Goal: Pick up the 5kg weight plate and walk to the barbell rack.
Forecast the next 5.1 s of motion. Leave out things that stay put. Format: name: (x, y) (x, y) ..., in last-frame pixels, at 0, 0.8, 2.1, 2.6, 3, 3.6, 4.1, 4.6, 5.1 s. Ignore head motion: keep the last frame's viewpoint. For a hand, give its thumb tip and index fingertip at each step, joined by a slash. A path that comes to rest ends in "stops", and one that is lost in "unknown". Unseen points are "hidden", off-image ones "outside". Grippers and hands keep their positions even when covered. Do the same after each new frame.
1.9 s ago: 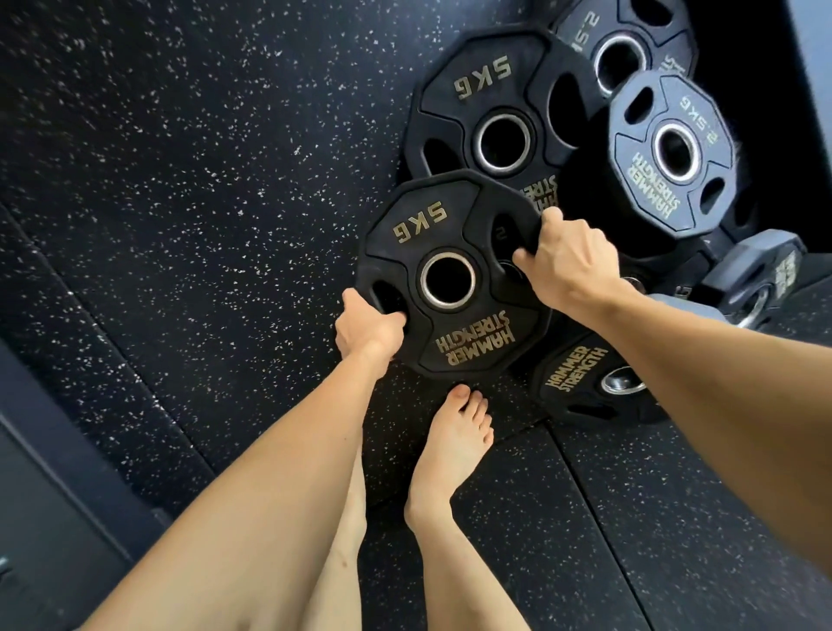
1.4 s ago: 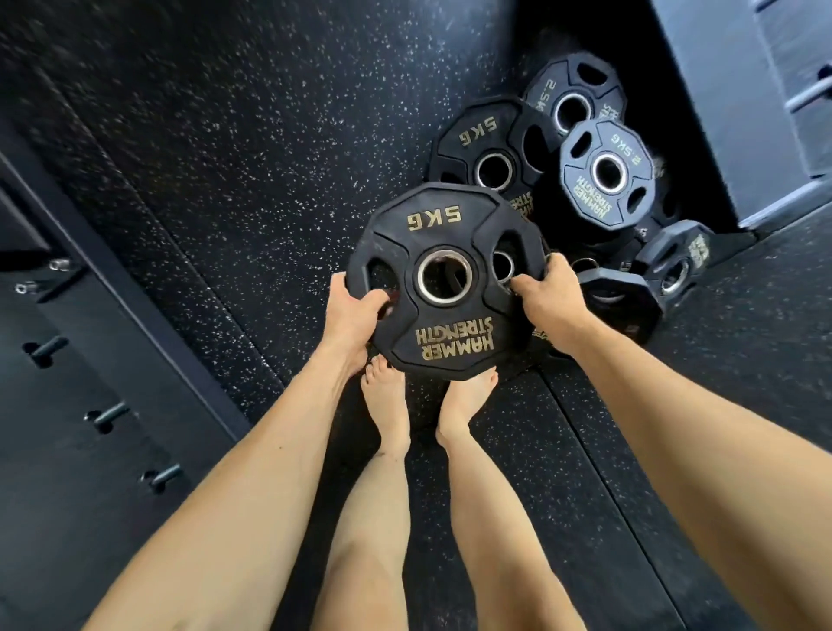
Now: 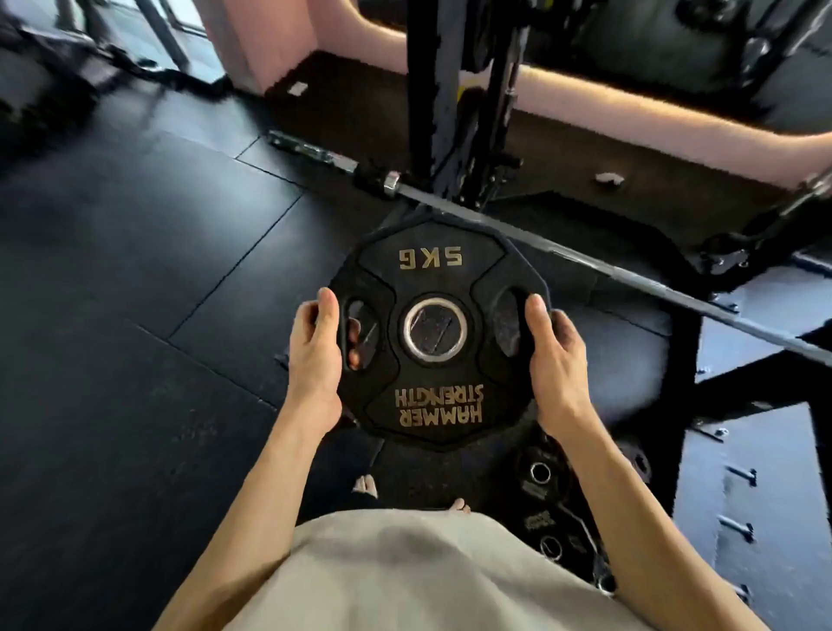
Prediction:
black 5kg weight plate: (435, 329) outside outside outside outside outside outside outside outside
left hand: (314, 288)/(333, 317) outside outside outside outside outside outside outside outside
right hand: (519, 295)/(505, 325) outside outside outside outside outside outside outside outside

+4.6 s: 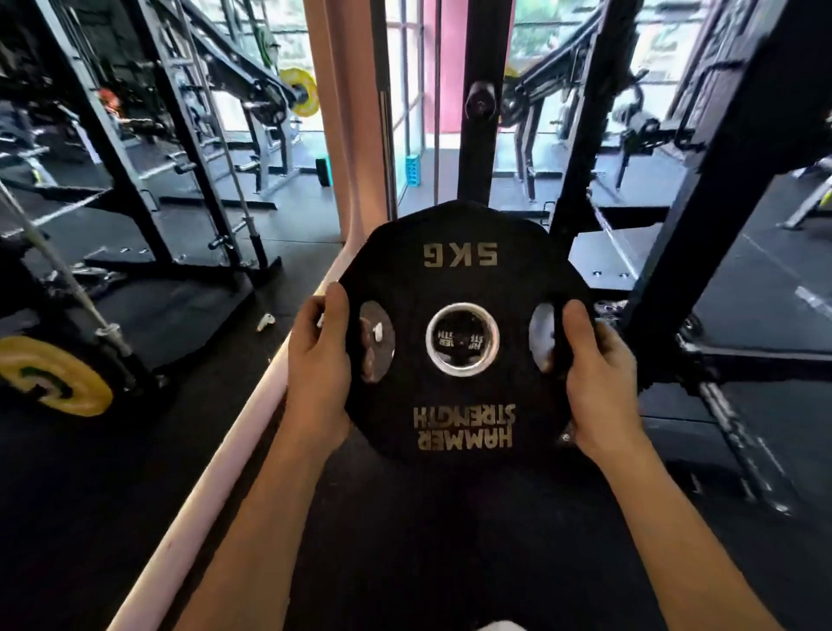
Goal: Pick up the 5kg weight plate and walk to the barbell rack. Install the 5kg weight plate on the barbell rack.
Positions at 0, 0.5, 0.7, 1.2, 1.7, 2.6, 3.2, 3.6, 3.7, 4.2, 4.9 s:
black 5kg weight plate: (463, 338) (490, 159) (491, 115) (488, 126) (487, 121) (488, 112) (482, 114) (482, 114) (482, 114) hidden hidden
left hand: (343, 273)/(362, 310) (392, 81)/(404, 113) (400, 33)/(408, 69) (413, 52)/(421, 79) (423, 56)/(430, 73) (433, 60)/(436, 72) (437, 133)/(434, 127) (430, 266)/(431, 266) (431, 306)/(430, 306) (428, 525)/(415, 525) outside
right hand: (571, 295)/(549, 321) (584, 100)/(568, 135) (578, 55)/(563, 97) (556, 64)/(543, 108) (550, 59)/(531, 109) (543, 64)/(528, 95) (529, 137)/(529, 139) (524, 273)/(522, 279) (519, 314)/(517, 323) (532, 570)/(530, 582) outside

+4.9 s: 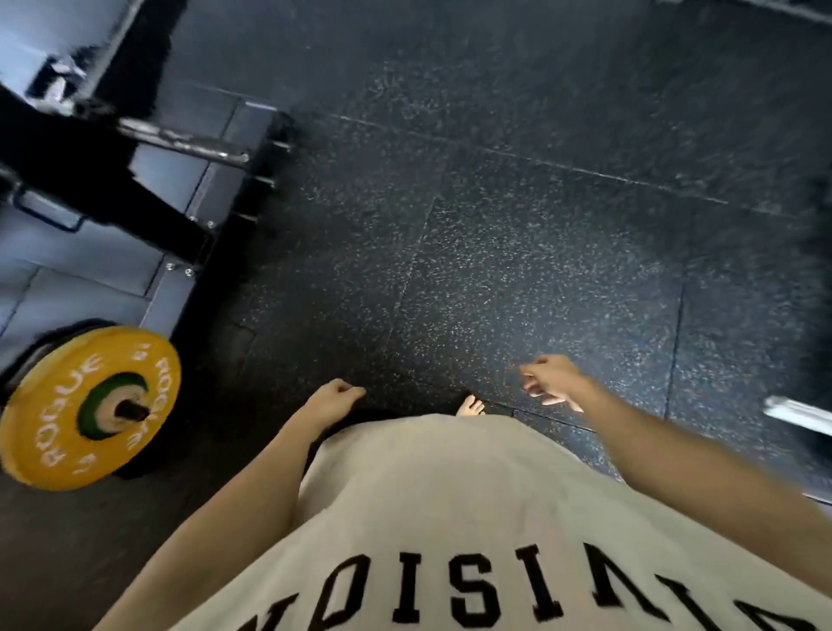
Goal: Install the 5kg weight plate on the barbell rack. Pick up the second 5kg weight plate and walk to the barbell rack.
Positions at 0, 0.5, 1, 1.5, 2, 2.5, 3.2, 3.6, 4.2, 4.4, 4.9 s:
left hand: (363, 387)/(356, 395) (428, 245)/(422, 258) (428, 97)/(425, 108) outside/(393, 15) outside outside outside outside outside (47, 17)/(50, 30) (79, 66)/(77, 75)
right hand: (519, 369)/(522, 377) (571, 280)/(568, 293) (563, 107)/(567, 107) outside outside outside outside outside outside outside (128, 68)/(140, 71)

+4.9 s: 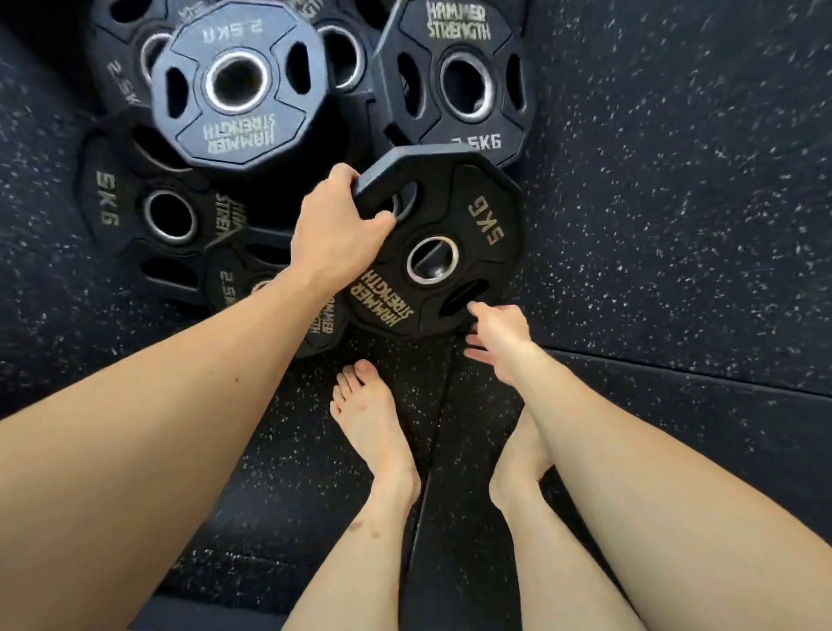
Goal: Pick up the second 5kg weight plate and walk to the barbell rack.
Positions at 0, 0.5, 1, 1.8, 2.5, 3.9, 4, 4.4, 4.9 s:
black 5kg weight plate: (430, 252) (435, 268) (433, 338) hidden hidden hidden hidden hidden hidden
left hand: (387, 211)/(365, 188) (374, 242)/(367, 225) (306, 384)/(284, 333) unknown
right hand: (468, 303)/(481, 311) (479, 299)/(503, 303) (586, 346)/(604, 313) unknown

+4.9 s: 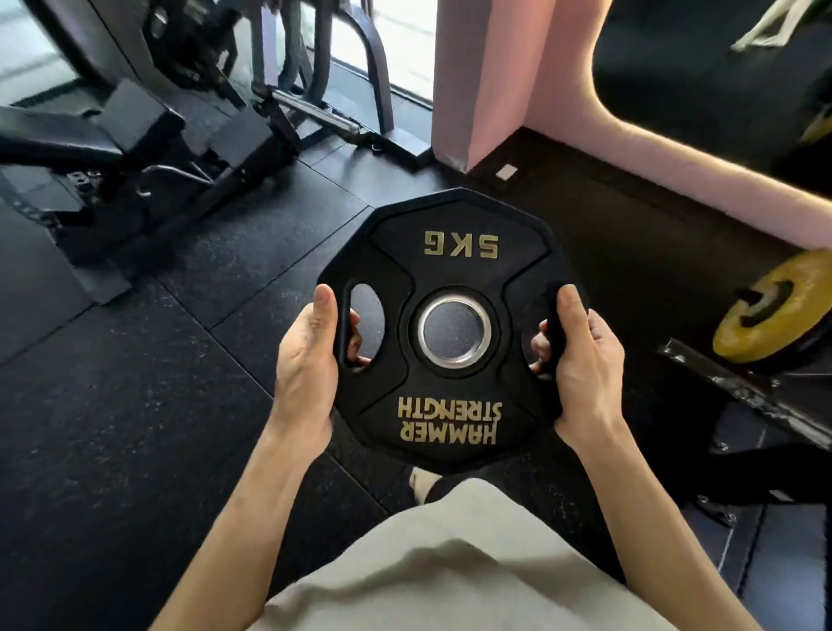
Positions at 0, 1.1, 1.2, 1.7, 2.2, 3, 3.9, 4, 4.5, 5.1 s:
black 5kg weight plate: (454, 330) (490, 14) (505, 1) outside outside outside outside outside outside outside
left hand: (325, 286)/(356, 323) outside outside outside outside outside outside outside outside outside
right hand: (564, 284)/(550, 324) outside/(534, 5) outside outside outside outside outside outside outside outside

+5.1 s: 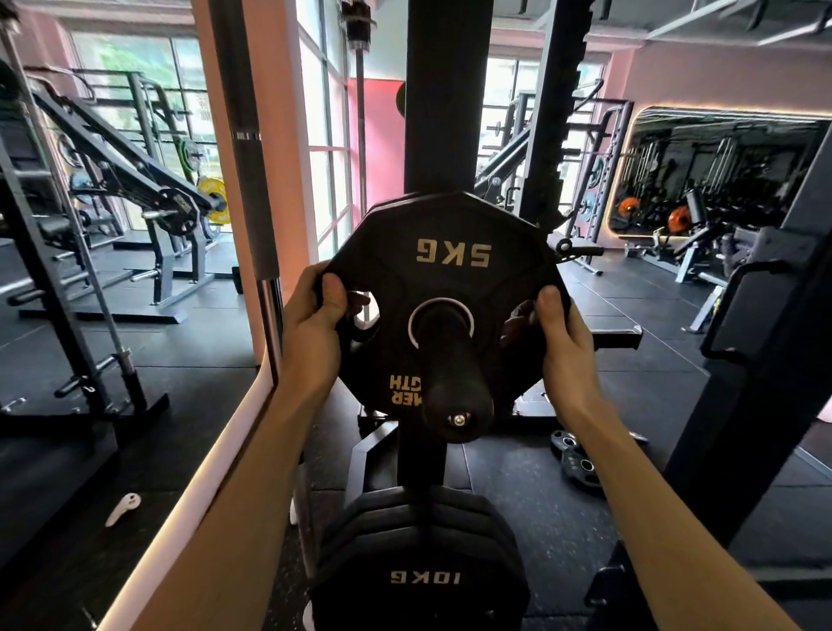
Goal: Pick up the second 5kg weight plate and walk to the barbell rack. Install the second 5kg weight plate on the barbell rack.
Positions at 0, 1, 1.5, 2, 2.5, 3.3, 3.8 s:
left hand: (336, 274)/(354, 272) (353, 417)/(338, 384) outside outside outside unknown
right hand: (543, 290)/(517, 306) (517, 426)/(521, 435) outside outside unknown

